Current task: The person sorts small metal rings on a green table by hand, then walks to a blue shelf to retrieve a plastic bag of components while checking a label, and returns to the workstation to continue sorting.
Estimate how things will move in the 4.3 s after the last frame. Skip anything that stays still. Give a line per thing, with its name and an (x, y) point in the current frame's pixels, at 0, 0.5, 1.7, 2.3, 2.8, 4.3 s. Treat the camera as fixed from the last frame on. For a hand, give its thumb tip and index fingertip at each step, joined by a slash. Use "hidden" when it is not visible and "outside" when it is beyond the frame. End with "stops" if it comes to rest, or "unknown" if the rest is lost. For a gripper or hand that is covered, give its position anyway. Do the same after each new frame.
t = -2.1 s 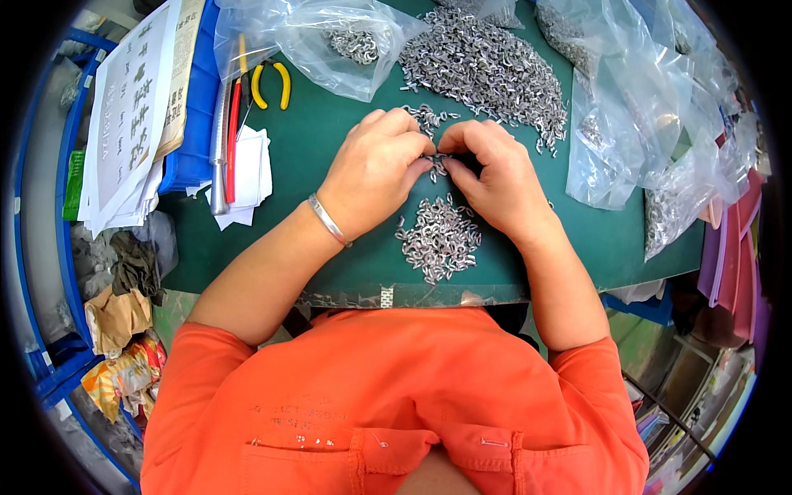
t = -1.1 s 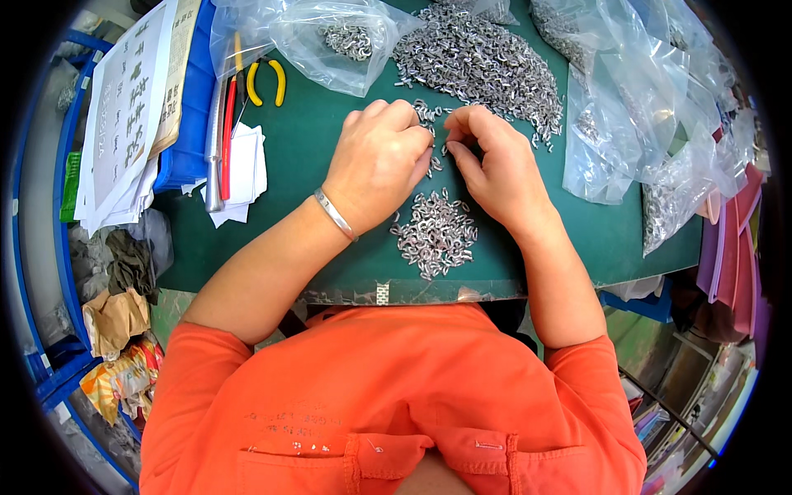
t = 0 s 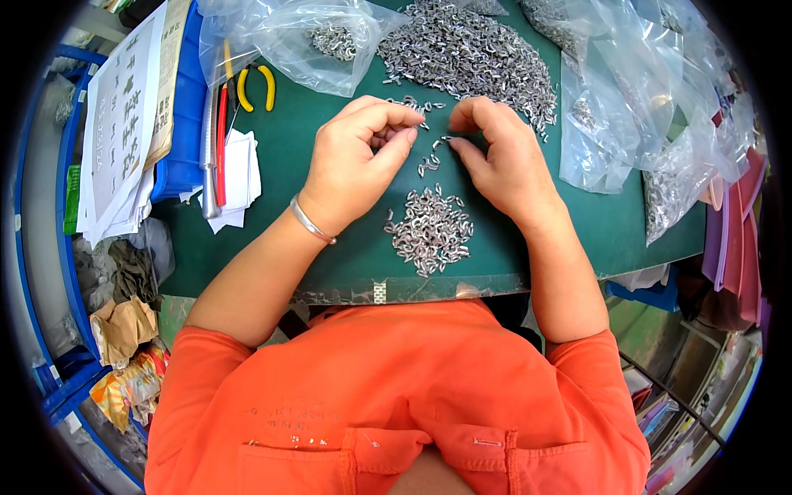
small handful of silver metal rings: (389, 134) (419, 130) hidden hidden hidden hidden
left hand: (410, 134)/(417, 117) (409, 129)/(414, 121) (417, 179)/(417, 163) (402, 195)/(402, 187) (420, 166)/(419, 157) (407, 144)/(408, 138)
right hand: (462, 141)/(459, 124) (451, 142)/(442, 135) (457, 197)/(457, 192) (458, 191)/(458, 191) (460, 189)/(463, 187) (456, 176)/(455, 169)

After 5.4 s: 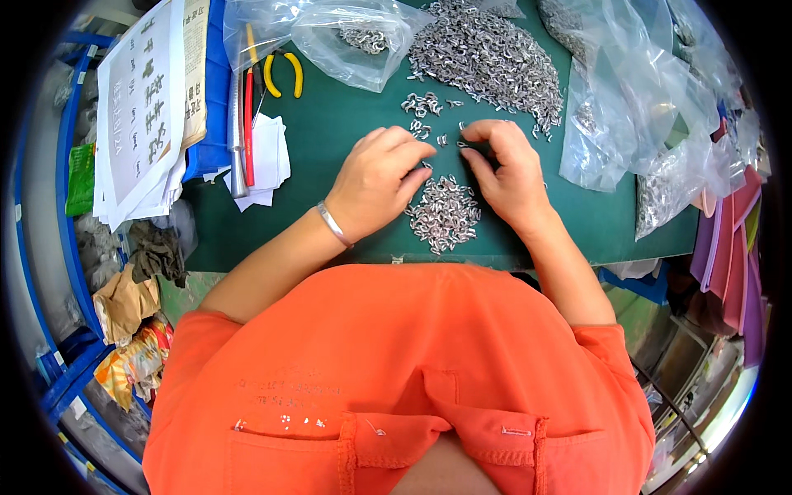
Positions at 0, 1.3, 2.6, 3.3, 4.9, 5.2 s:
right hand: (472, 149)/(474, 141) (468, 181)/(471, 174) (493, 153)/(494, 150) (470, 137)/(475, 133) (468, 166)/(463, 162) (473, 168)/(470, 166)

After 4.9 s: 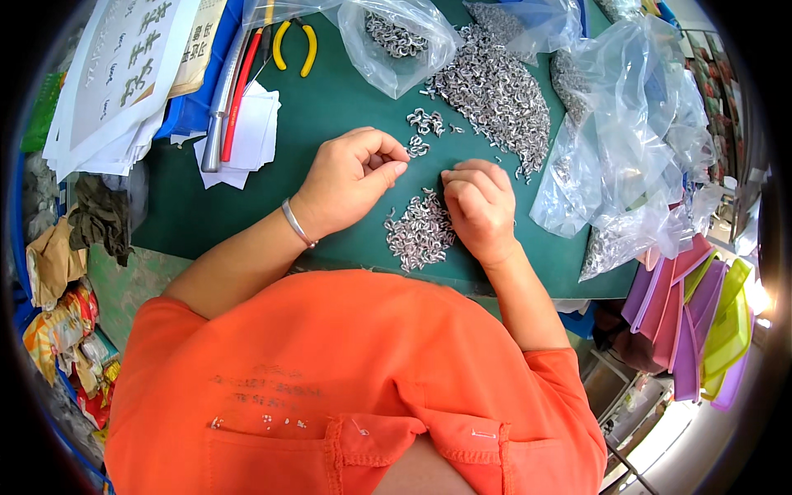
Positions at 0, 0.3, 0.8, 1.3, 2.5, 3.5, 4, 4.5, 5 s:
left hand: (402, 167)/(403, 161) (402, 167)/(403, 161) (400, 166)/(401, 160) (401, 166)/(401, 160) (399, 164)/(402, 158) (390, 154)/(401, 163) unknown
right hand: (451, 191)/(449, 187) (454, 193)/(454, 191) (462, 184)/(459, 179) (456, 210)/(434, 196) (451, 177)/(457, 171) (470, 152)/(476, 146) (456, 162)/(462, 156) (469, 175)/(467, 166) (443, 175)/(447, 170)

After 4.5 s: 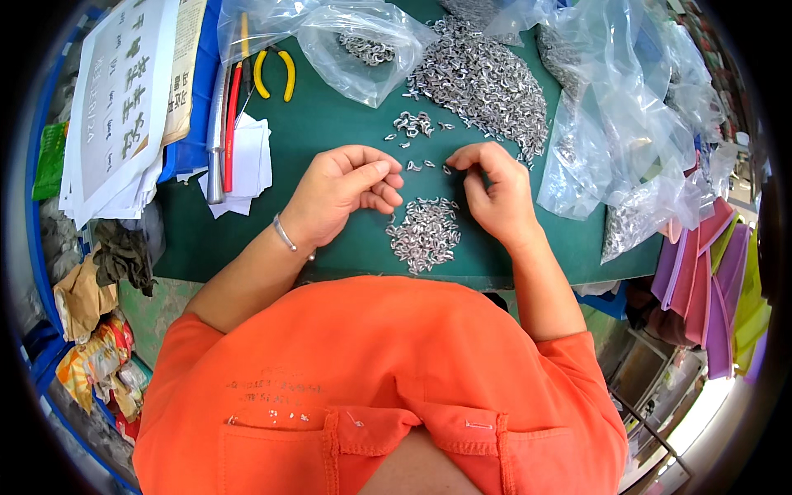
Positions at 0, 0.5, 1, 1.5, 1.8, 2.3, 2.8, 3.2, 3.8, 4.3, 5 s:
small handful of silver metal rings: hidden hidden hidden hidden hidden (351, 149) (343, 140) (344, 142) hidden hidden (376, 162)
right hand: (468, 170)/(463, 162) (441, 174)/(443, 169) (438, 187)/(435, 185) (439, 171)/(442, 166) (434, 179)/(439, 175) (426, 201)/(418, 195) (425, 182)/(390, 162) (459, 160)/(450, 134) (450, 170)/(454, 162) (444, 173)/(439, 166) (436, 154)/(436, 145)

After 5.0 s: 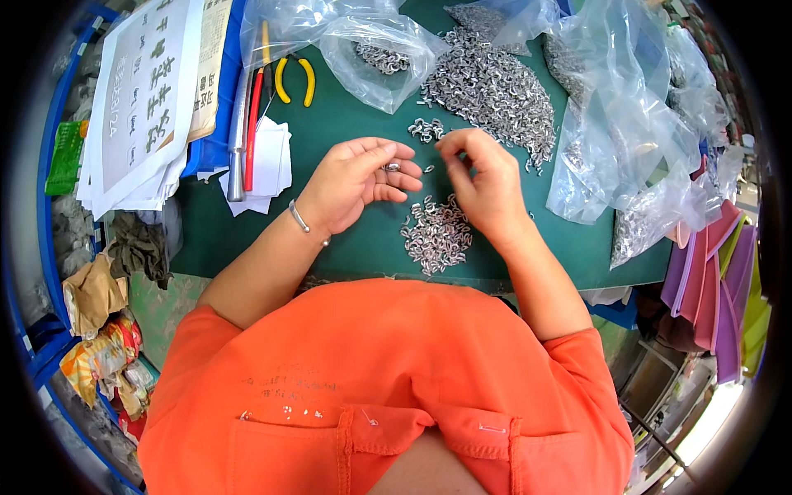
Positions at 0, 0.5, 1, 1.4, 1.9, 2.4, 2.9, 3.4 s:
small handful of silver metal rings: (391, 167) (388, 161) (388, 162) (396, 170) (406, 181) (403, 182) (440, 111) hidden
left hand: (389, 143)/(410, 153) (384, 139)/(404, 147) (385, 143)/(405, 146) (389, 151)/(403, 150) (405, 165)/(420, 164) (401, 170)/(415, 164) (435, 86)/(457, 91) outside
right hand: (448, 159)/(448, 150) (463, 174)/(446, 161) (455, 161)/(451, 148) (468, 157)/(466, 150) (453, 170)/(456, 157) (442, 178)/(444, 171) (496, 141)/(495, 132) (495, 166)/(495, 160)

